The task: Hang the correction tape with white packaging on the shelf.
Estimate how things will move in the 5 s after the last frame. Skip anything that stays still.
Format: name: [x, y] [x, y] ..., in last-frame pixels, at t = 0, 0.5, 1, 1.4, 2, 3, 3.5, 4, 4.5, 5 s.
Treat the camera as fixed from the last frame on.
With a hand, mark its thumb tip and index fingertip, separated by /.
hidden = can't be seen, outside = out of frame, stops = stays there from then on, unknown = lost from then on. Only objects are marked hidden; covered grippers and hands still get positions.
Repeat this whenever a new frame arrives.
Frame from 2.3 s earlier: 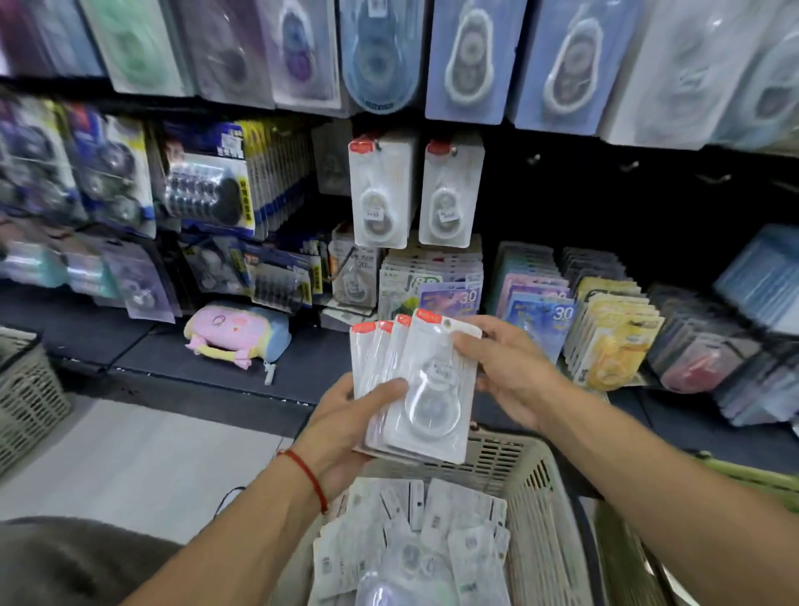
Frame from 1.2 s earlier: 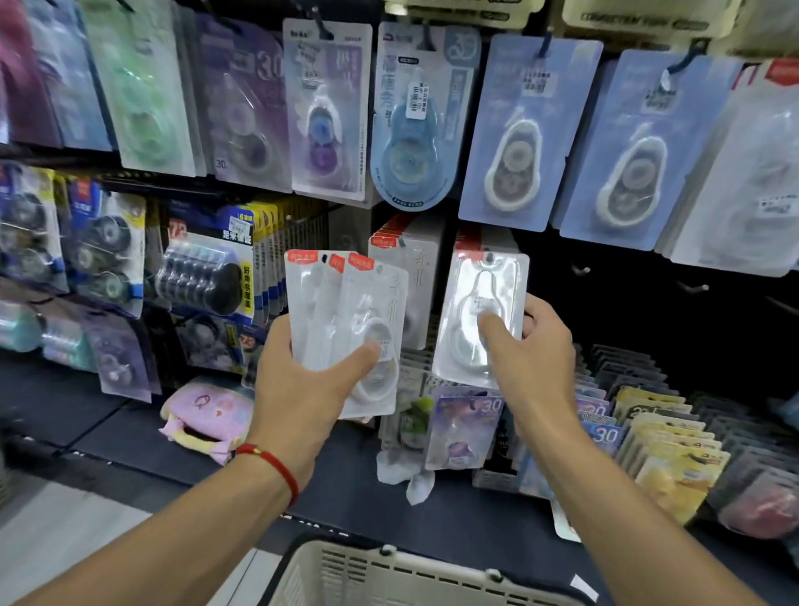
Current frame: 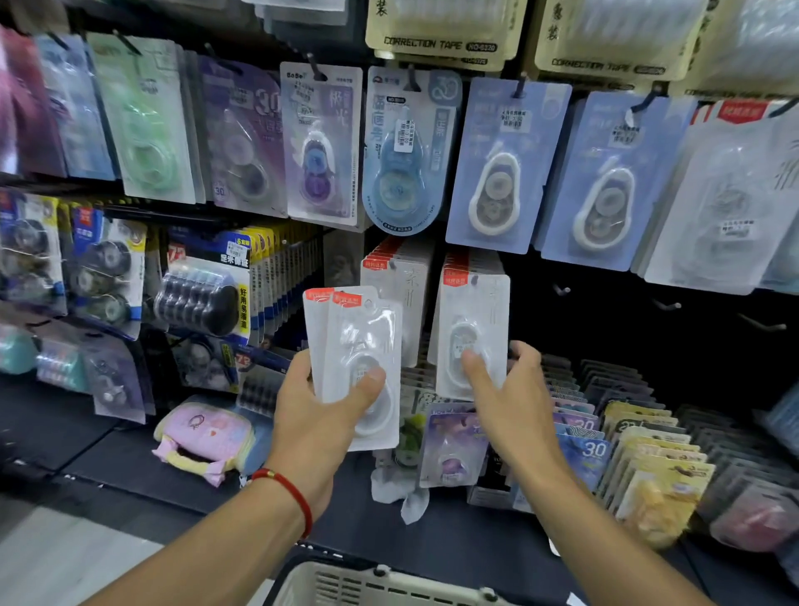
beige shopping basket: [399, 591] [399, 591] [399, 591] [399, 591] [399, 591] [399, 591] outside outside outside outside
white correction tape pack: [473, 335] [468, 319] stops
white correction tape pack: [362, 369] [442, 382] [564, 353] [552, 324] hidden hidden hidden hidden hidden hidden
white correction tape pack: [317, 344] [380, 369] [407, 381] [420, 381] [544, 351] [546, 337] [538, 322] stops
left hand: [381, 374]/[351, 348] [428, 393]/[404, 366] [417, 410]/[414, 377] [432, 415]/[418, 380] [458, 434]/[454, 381] [424, 456]/[445, 423] outside/[326, 575] outside/[334, 588] outside/[368, 602] outside
right hand: [470, 353]/[498, 343] [467, 391]/[462, 386] [584, 363]/[579, 357] [558, 375]/[576, 373] [557, 389]/[548, 382] [557, 378]/[556, 392] outside outside outside outside

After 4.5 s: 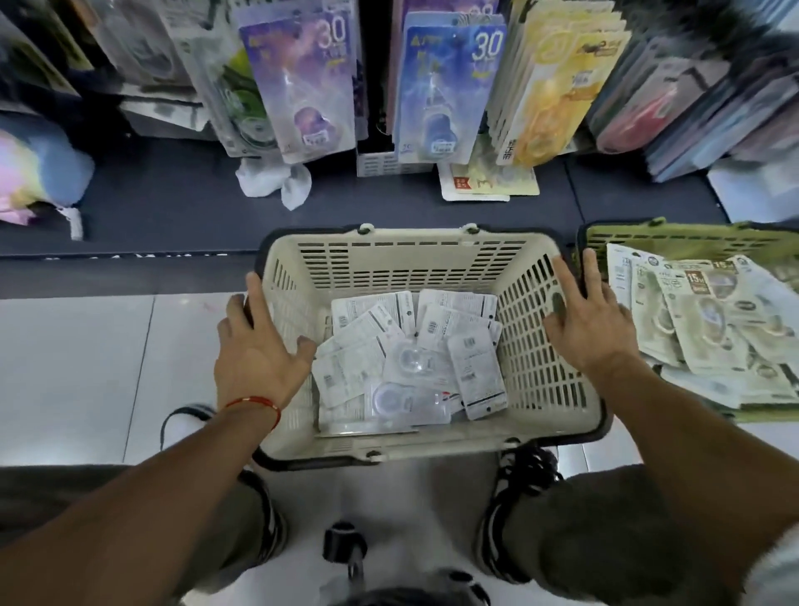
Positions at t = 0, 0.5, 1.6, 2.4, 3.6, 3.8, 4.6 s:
beige shopping basket: [427, 344] [452, 350] stops
white correction tape pack: hidden hidden hidden hidden [409, 398] [414, 373] [465, 21]
white correction tape pack: hidden hidden hidden [454, 340] [357, 356] [364, 347] outside
white correction tape pack: hidden hidden [395, 325] [359, 335] [320, 338] [329, 319] outside
left hand: [307, 338]/[250, 278] [313, 346]/[285, 288] [397, 360]/[382, 315] [368, 354]/[366, 323] [355, 356]/[343, 335] [366, 352]/[352, 324] [451, 30]/outside
right hand: [550, 313]/[563, 258] [481, 366]/[476, 304] [458, 315]/[449, 345] [475, 366]/[458, 323] [438, 397]/[433, 378] [435, 358]/[444, 354] outside

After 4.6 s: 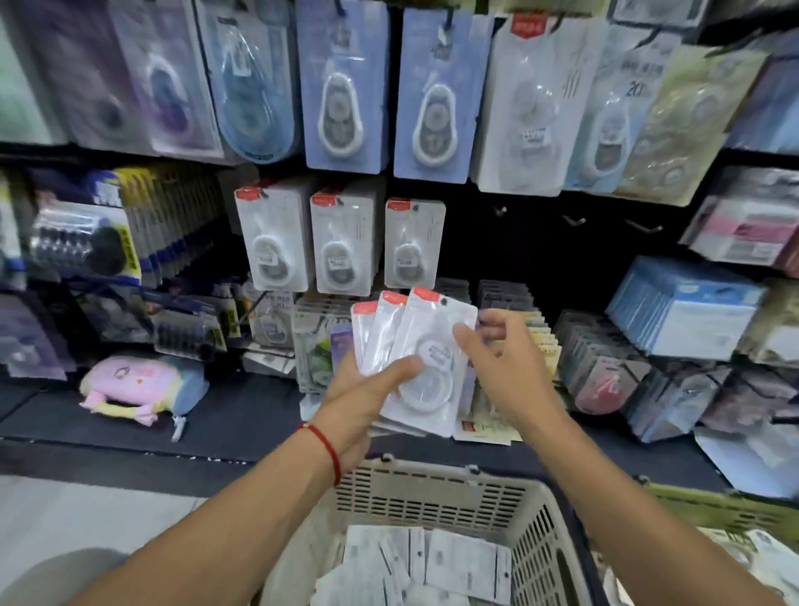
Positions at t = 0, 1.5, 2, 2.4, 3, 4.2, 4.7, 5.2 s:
white correction tape pack: [431, 362] [403, 235] hidden hidden hidden hidden hidden hidden
white correction tape pack: [386, 344] [343, 274] [398, 259] [410, 251] [407, 238] hidden hidden hidden
white correction tape pack: [363, 340] [309, 270] [336, 289] [322, 285] [355, 295] [415, 246] hidden hidden
white correction tape pack: hidden hidden hidden hidden [313, 265] [344, 281] [416, 259] [411, 254]
left hand: [424, 366]/[411, 339] [354, 266]/[335, 268] [335, 270]/[330, 272] [316, 264]/[309, 271] [357, 273]/[332, 271] [354, 301]/[327, 272] [390, 329]/[386, 270] [365, 321]/[368, 271]
right hand: [457, 321]/[475, 315] [361, 297]/[363, 294] [408, 275]/[410, 277] [425, 256]/[427, 259] [364, 317]/[368, 308] [414, 301]/[419, 300] [422, 271]/[423, 263] [417, 287]/[443, 268]

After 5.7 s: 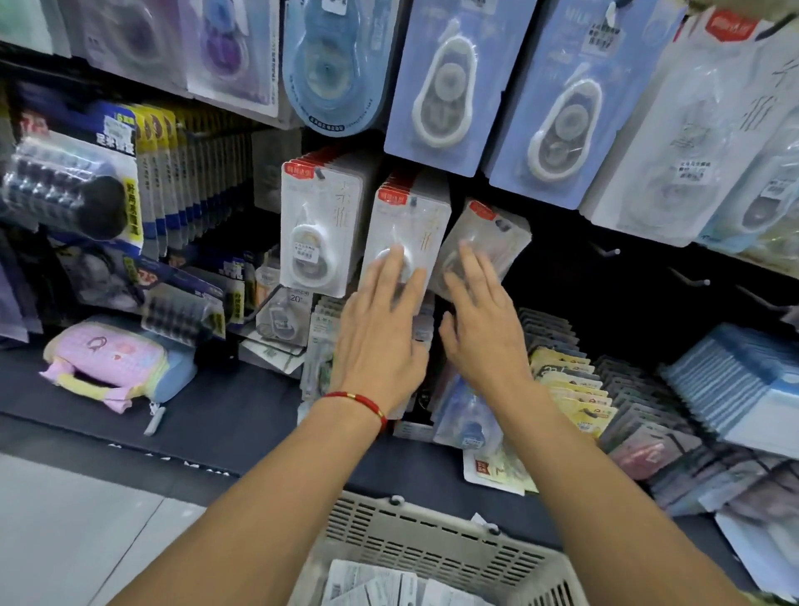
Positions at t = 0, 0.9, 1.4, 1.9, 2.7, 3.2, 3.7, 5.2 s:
white correction tape pack: [481, 252] [481, 234] [470, 236] stops
white correction tape pack: hidden hidden hidden hidden hidden outside outside [325, 580]
left hand: [413, 333]/[419, 259] [393, 346]/[409, 265] [388, 374]/[414, 314] outside outside outside outside outside/[348, 572]
right hand: [454, 313]/[453, 270] [462, 284]/[464, 232] [480, 319]/[475, 289] outside outside outside outside outside

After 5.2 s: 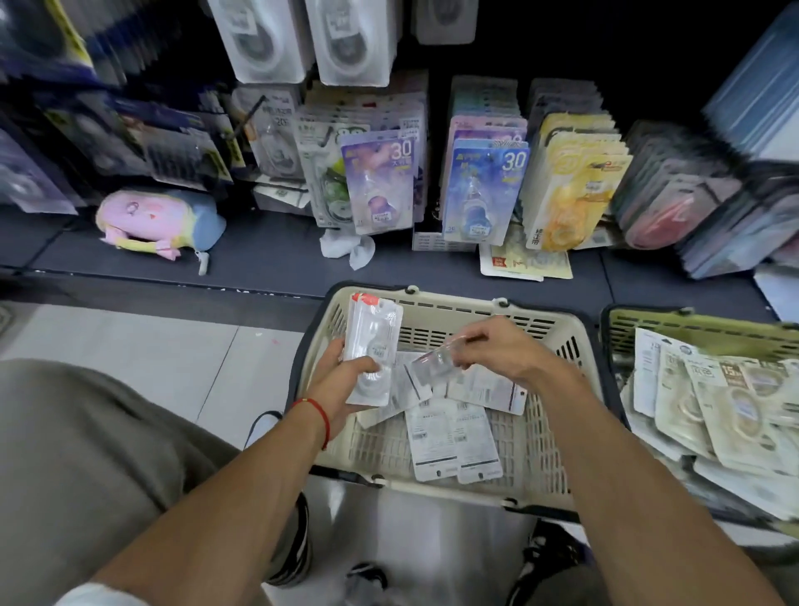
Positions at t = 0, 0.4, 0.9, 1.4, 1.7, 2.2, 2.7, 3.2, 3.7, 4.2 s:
white correction tape pack: [439, 362] [460, 250] [427, 34] outside outside outside hidden hidden hidden hidden
white correction tape pack: [375, 350] [416, 239] [373, 43] [320, 27] [319, 23] [380, 40] [457, 2] outside hidden hidden
white correction tape pack: [353, 340] [399, 232] [347, 18] outside outside outside [325, 7] [340, 11] [424, 4] outside
left hand: [377, 369]/[372, 336] [452, 263]/[440, 240] [426, 53]/[394, 35] [333, 12]/outside [330, 3]/outside [393, 20]/[349, 2] [337, 26]/outside [351, 59]/[342, 20] [401, 86]/[384, 24] [407, 83]/[400, 19]
right hand: [454, 359]/[454, 361] [480, 189]/[502, 217] [435, 82]/[443, 78] [452, 4]/outside [456, 5]/[481, 24] [390, 71]/[393, 72] outside [448, 87]/[465, 82] [440, 48]/[447, 43] [467, 9]/[467, 28]

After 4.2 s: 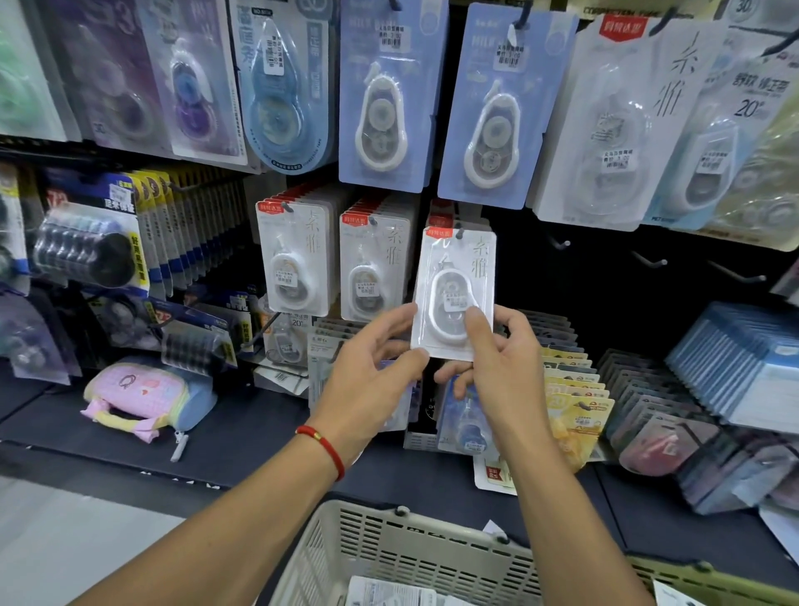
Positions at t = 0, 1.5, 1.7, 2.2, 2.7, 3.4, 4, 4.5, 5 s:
left hand: [419, 352]/[417, 304] [384, 388]/[396, 341] [375, 486]/[398, 462] outside outside outside outside outside outside/[275, 584]
right hand: [471, 306]/[469, 312] [457, 342]/[453, 321] [466, 460]/[454, 457] outside outside outside outside outside outside

